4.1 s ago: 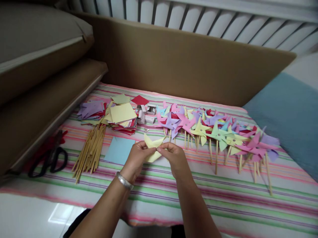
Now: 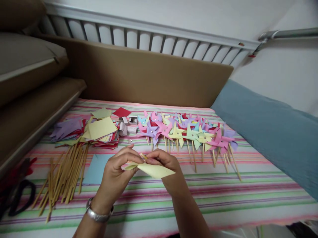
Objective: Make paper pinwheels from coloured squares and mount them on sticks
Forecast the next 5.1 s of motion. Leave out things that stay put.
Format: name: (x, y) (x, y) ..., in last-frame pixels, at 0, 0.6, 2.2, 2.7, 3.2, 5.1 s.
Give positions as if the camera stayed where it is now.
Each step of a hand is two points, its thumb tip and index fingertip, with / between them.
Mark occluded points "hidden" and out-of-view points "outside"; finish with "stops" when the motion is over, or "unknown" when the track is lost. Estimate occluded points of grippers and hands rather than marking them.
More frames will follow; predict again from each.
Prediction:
yellow paper pinwheel: (151, 169) (146, 167) (139, 162) (120, 146) (150, 134) (209, 142)
wooden stick: (143, 157) (141, 157) hidden (136, 158) (158, 152) hidden
left hand: (142, 164)/(144, 164) (139, 162)/(140, 161) (135, 160)/(132, 162) unknown
right hand: (146, 159)/(145, 159) (144, 159)/(142, 160) (144, 160)/(137, 161) (142, 165)/(141, 163) (163, 161)/(162, 159) unknown

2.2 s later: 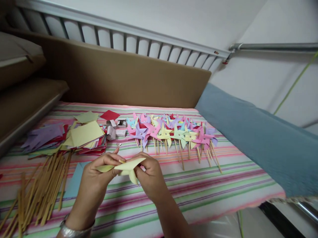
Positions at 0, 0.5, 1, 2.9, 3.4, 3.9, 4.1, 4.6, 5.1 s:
yellow paper pinwheel: (127, 167) (107, 152) (138, 137) (194, 140) stops
wooden stick: hidden (125, 163) (148, 154) hidden (195, 158) stops
light blue paper square: (76, 180) (76, 180) (76, 180) (76, 180) (76, 180) (76, 180) (76, 180) (95, 187) (98, 182)
right hand: (132, 165)/(125, 166) (132, 169)/(130, 167) (152, 162)/(152, 161) unknown

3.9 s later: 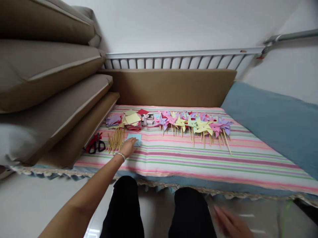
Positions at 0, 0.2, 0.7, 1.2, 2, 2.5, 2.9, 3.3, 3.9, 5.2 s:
light blue paper square: (135, 139) (135, 139) (137, 138) (137, 138) (156, 130) (157, 129) (155, 129) (150, 127) (164, 126) (151, 128)
left hand: (135, 148)/(138, 141) (133, 147)/(137, 139) (138, 145)/(138, 138) (138, 142)/(139, 137) (151, 129)/(152, 129) (146, 126)/(150, 127) (148, 128)/(151, 128) (151, 132)/(151, 130) (153, 129)/(153, 131) (148, 129)/(148, 129)

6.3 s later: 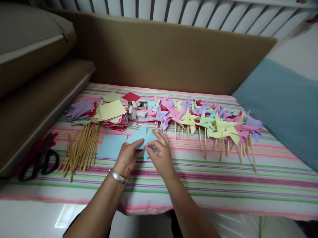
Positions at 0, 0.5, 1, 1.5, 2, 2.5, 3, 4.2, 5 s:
light blue paper square: (144, 138) (145, 138) (146, 141) (150, 149) (148, 144) (135, 137) (139, 140) (146, 146) (153, 159)
left hand: (145, 139)/(143, 137) (146, 139)/(144, 140) (148, 143)/(144, 139) (151, 148)/(147, 141) (148, 144)/(146, 143) (136, 138)/(134, 138) (140, 141)/(139, 140) (149, 150)/(148, 148) (152, 162)/(153, 164)
right hand: (147, 146)/(147, 147) (149, 143)/(149, 145) (151, 143)/(156, 132) (151, 150)/(152, 140) (153, 142)/(155, 132) (150, 151)/(145, 148) (149, 151)/(145, 152) (150, 150)/(149, 150) (155, 161)/(151, 141)

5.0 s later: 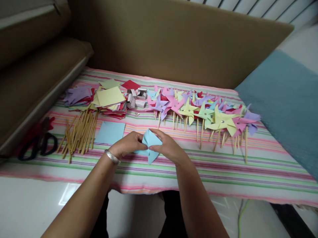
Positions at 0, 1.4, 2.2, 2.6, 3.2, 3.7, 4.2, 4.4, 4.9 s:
light blue paper square: (150, 145) (132, 127) (140, 131) (140, 133) (148, 179) outside hidden hidden hidden
left hand: (148, 148)/(149, 150) (132, 125)/(131, 126) (144, 133)/(143, 132) (144, 135)/(144, 134) (149, 182)/(149, 177) unknown
right hand: (151, 147)/(149, 129) (145, 139)/(139, 134) (145, 135)/(145, 137) (146, 136)/(145, 137) (154, 177)/(147, 156) outside/(174, 226) unknown

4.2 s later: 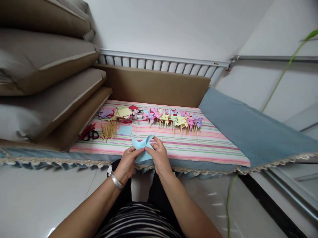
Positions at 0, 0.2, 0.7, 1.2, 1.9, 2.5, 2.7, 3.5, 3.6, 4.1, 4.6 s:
light blue paper square: (143, 147) (141, 148) (139, 150) (141, 153) (148, 157) (146, 157) (147, 158) (144, 157) (142, 158) (133, 158) (115, 152)
left hand: (146, 149)/(146, 146) (142, 149)/(142, 147) (142, 150)/(140, 148) (144, 153)/(142, 152) (150, 160)/(147, 160) (147, 157)/(145, 157) (148, 159)/(145, 159) (147, 160)/(146, 158) (144, 159)/(143, 157) (133, 157)/(135, 157) (116, 152)/(117, 154)
right hand: (145, 146)/(150, 136) (145, 147)/(149, 136) (151, 169)/(144, 158) (152, 165)/(146, 162) (151, 161)/(149, 162) (153, 160)/(150, 161) (151, 160)/(150, 161) (149, 159)/(148, 159) (149, 157)/(149, 154) (133, 157)/(138, 146) (126, 145)/(128, 142)

